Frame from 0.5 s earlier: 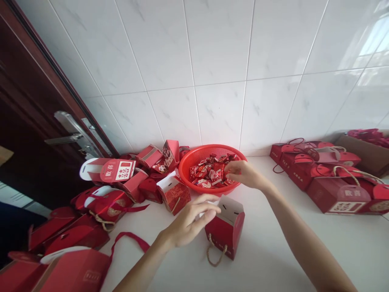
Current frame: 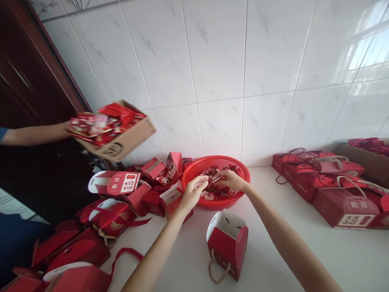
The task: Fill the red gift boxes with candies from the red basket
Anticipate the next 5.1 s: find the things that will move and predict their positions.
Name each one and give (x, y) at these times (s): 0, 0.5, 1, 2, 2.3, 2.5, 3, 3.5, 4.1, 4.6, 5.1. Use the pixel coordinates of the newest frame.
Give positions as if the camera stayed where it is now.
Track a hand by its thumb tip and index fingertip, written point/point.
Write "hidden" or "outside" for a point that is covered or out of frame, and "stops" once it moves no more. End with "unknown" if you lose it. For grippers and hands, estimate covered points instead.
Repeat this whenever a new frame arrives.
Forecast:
pale pink and white snack packet: hidden (223, 174) (221, 169) (224, 180) (222, 179) (226, 176) (231, 170) (231, 168) (230, 175) (238, 167) (234, 167)
small red wrapped candy: hidden hidden hidden (200, 238) (200, 238) (200, 238) (200, 235) (197, 186) hidden hidden hidden
left hand: (210, 182)/(210, 179) (221, 181)/(221, 176) (218, 174)/(216, 169) (214, 181)/(220, 178) (213, 181)/(219, 178) (205, 187)/(210, 180) (204, 241)/(209, 241) (203, 188)/(203, 181) (221, 168)/(221, 162) (224, 189)/(228, 187) (229, 180)/(225, 172)
right hand: (215, 183)/(213, 182) (230, 169)/(229, 170) (228, 175)/(228, 174) (229, 174)/(225, 170) (223, 183)/(228, 173) (227, 179)/(228, 167) (232, 173)/(233, 164) (231, 168)/(234, 162) (226, 177)/(226, 166) (237, 169)/(239, 159) (234, 170)/(233, 162)

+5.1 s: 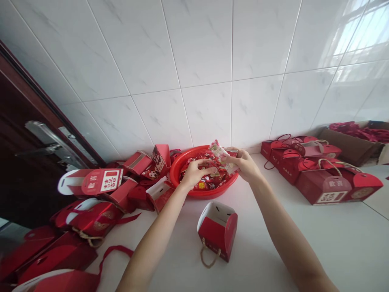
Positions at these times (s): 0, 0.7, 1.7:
pale pink and white snack packet: (222, 157) (221, 166) (213, 193)
left hand: (218, 171)/(214, 162) (207, 194)/(214, 177) (200, 221)/(209, 204)
right hand: (222, 160)/(221, 152) (220, 169)/(219, 162) (217, 195)/(216, 190)

